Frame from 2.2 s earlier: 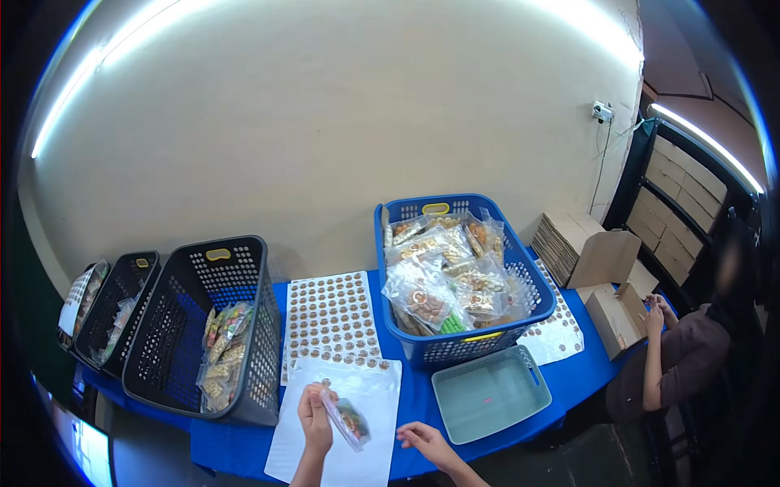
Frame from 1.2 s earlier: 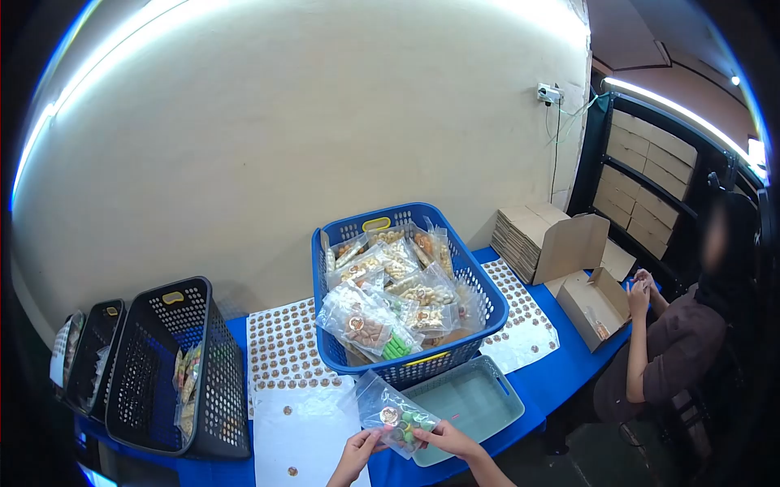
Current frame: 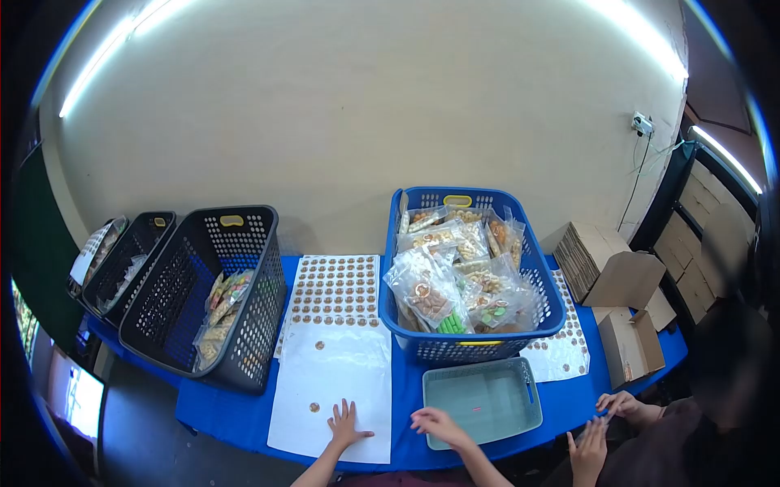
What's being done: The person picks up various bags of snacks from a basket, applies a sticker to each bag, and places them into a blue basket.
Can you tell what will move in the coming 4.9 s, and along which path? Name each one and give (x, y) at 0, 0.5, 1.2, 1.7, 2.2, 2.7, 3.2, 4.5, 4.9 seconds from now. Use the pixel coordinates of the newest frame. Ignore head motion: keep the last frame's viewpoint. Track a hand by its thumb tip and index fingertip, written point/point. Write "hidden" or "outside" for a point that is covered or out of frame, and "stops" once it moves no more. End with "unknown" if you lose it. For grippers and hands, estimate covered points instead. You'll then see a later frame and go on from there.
clear bag of pink, green and brown candies: hidden hidden (225, 356) (225, 356) (227, 337) (230, 313) (198, 347) (315, 389) (310, 376)
left hand: (375, 436)/(350, 404) (363, 428)/(345, 411) (165, 310)/(171, 301) (223, 324)/(224, 314) (234, 381)/(239, 362) (224, 298)/(220, 296) (171, 340)/(185, 333) (314, 401)/(323, 398) (313, 383)/(317, 380)
right hand: (417, 419)/(412, 416) (376, 449)/(388, 443) (375, 437)/(387, 428) (368, 440)/(388, 430) unknown

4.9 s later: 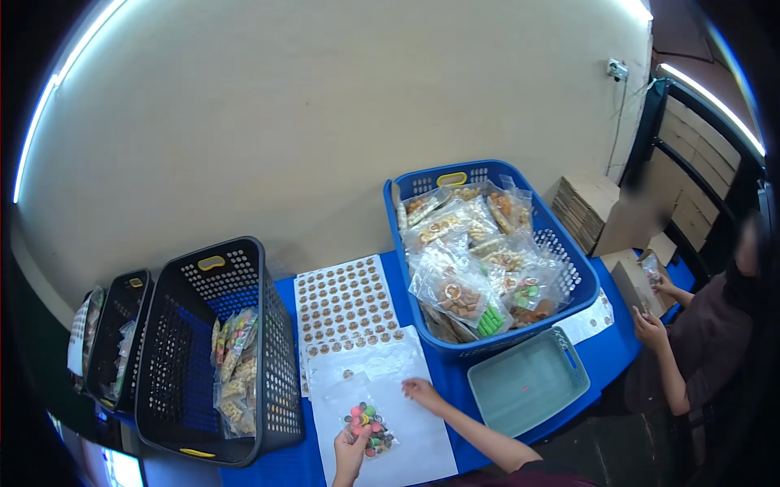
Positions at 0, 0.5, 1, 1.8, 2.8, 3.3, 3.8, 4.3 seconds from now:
clear bag of pink, green and brown candies: (362, 421) (382, 432) (383, 429) (378, 448) (322, 451) (303, 464) (297, 466) (312, 457)
round brown sticker: (397, 335) (397, 335) (397, 335) (401, 348) (325, 462) (304, 472) (295, 473) (311, 462)
left hand: (368, 427)/(370, 422) (393, 441)/(390, 436) (395, 437)/(390, 430) (389, 455)/(383, 447) (316, 454)/(331, 449) (309, 472)/(313, 461) (302, 479)/(308, 467) (314, 462)/(319, 455)
right hand: (402, 387)/(401, 385) (392, 356)/(403, 329) (394, 358)/(397, 340) (401, 358)/(399, 351) (334, 458)/(342, 446) (309, 471)/(318, 463) (302, 475)/(308, 471) (319, 461)/(323, 456)

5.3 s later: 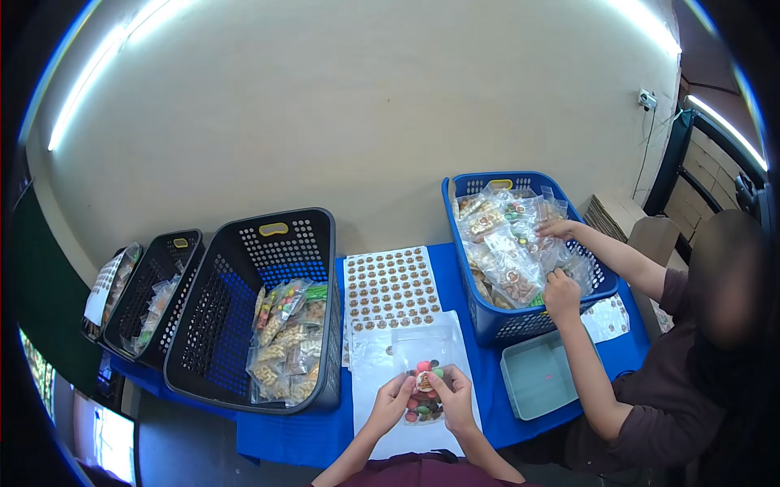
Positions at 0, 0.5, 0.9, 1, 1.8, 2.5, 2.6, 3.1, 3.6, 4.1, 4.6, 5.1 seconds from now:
clear bag of pink, green and brown candies: (423, 381) (405, 371) (414, 373) (415, 373) (413, 376) (406, 368) (403, 372) (399, 394) (406, 379) (429, 405) (410, 391) (388, 372)
round brown sticker: (424, 381) (406, 372) (409, 375) (409, 375) (413, 379) (404, 374) (403, 373) hidden hidden hidden hidden hidden
left hand: (415, 380)/(421, 378) (400, 374)/(405, 369) (407, 377)/(411, 374) (409, 377)/(412, 374) (406, 375)/(412, 374) (396, 359)/(397, 357) (382, 351)/(389, 351) (407, 368)/(407, 371) (392, 342)/(391, 354) (397, 354)/(412, 350) (419, 371)/(415, 372) (378, 351)/(377, 357)
right hand: (431, 375)/(432, 379) (408, 374)/(413, 372) (414, 368)/(420, 373) (415, 367)/(421, 374) (414, 373)/(419, 375) (409, 370)/(404, 363) (405, 372)/(400, 366) (413, 368)/(418, 367) (439, 375)/(439, 379) (448, 382)/(448, 372) (428, 381)/(432, 378) (397, 387)/(402, 384)

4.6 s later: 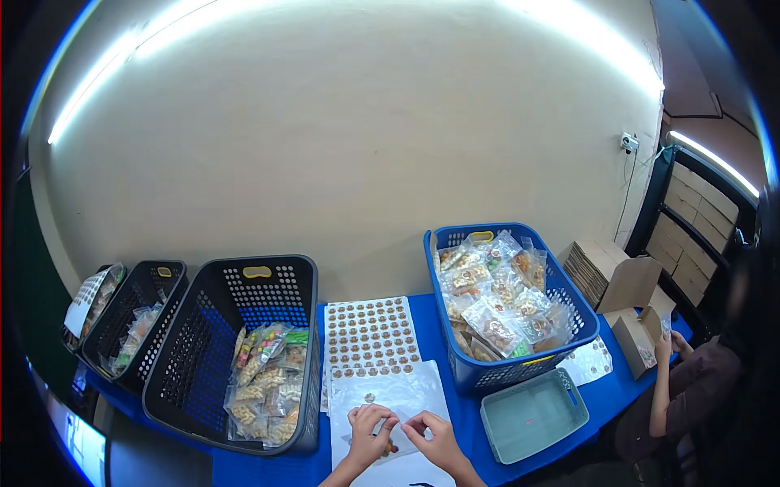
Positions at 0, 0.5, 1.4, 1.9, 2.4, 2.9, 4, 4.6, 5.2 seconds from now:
clear bag of pink, green and brown candies: (389, 438) (367, 420) (362, 435) (539, 403) (622, 333) (518, 336) stops
clear bag of pale yellow snacks: hidden hidden hidden hidden hidden hidden (256, 400) (275, 269) (446, 409)
round brown sticker: hidden hidden (358, 431) (418, 401) (470, 369) (517, 332) stops
left hand: (397, 421)/(394, 421) (357, 401)/(356, 407) (325, 387)/(334, 396) (327, 404)/(357, 403) (339, 424)/(340, 415) (287, 430)/(289, 413) (261, 391)/(259, 385) (279, 318)/(270, 290) (419, 468)/(431, 446)
right hand: (406, 429)/(410, 427) (375, 435)/(381, 432) (418, 420)/(393, 433) (525, 408)/(506, 415) (589, 353)/(584, 352) (542, 385)/(537, 389) (458, 406)/(457, 411) (470, 421)/(466, 424) (460, 421)/(431, 415)

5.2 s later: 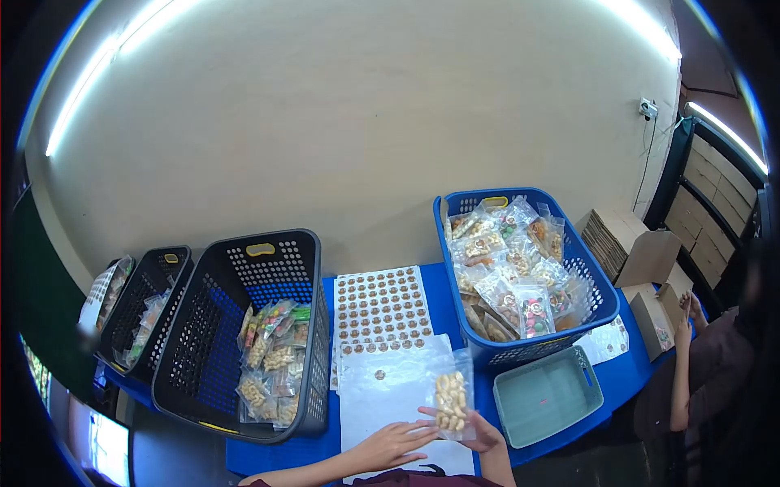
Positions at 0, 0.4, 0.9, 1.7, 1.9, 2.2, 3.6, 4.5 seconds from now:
clear bag of pale yellow snacks: (452, 396) (404, 408) (271, 382) (280, 381) (278, 380) (277, 380) (327, 382) (391, 405)
round brown sticker: (419, 342) (419, 342) (419, 342) (419, 342) (418, 343) (420, 343) (413, 379) (395, 409)
left hand: (422, 458)/(436, 435) (399, 420)/(402, 409) (272, 387)/(277, 384) (281, 384)/(286, 385) (281, 384)/(285, 380) (280, 384)/(283, 380) (333, 389)/(333, 377) (392, 406)/(399, 401)
right hand: (467, 410)/(437, 400) (413, 435)/(399, 434) (429, 404)/(423, 410) (413, 364)/(425, 341) (413, 364)/(423, 344) (413, 364)/(421, 345) (421, 377)/(421, 372) (404, 408)/(415, 387)

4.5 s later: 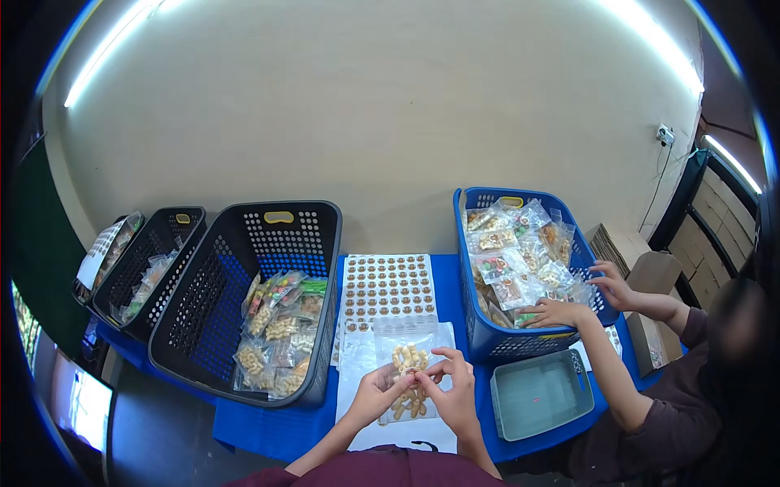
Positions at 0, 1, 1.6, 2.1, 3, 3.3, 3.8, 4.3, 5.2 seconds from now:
left hand: (408, 375)/(413, 372) (398, 371)/(404, 366) (398, 382)/(403, 373) (403, 384)/(406, 373) (402, 373)/(410, 370) (406, 375)/(412, 370) (400, 375)/(403, 377) (394, 376)/(396, 378) (388, 360)/(392, 365)
right hand: (420, 377)/(434, 356) (407, 383)/(410, 364) (406, 378)/(405, 364) (410, 372)/(405, 364) (412, 375)/(410, 367) (417, 372)/(413, 365) (416, 375)/(412, 369) (411, 375)/(406, 371) (407, 380)/(406, 381)

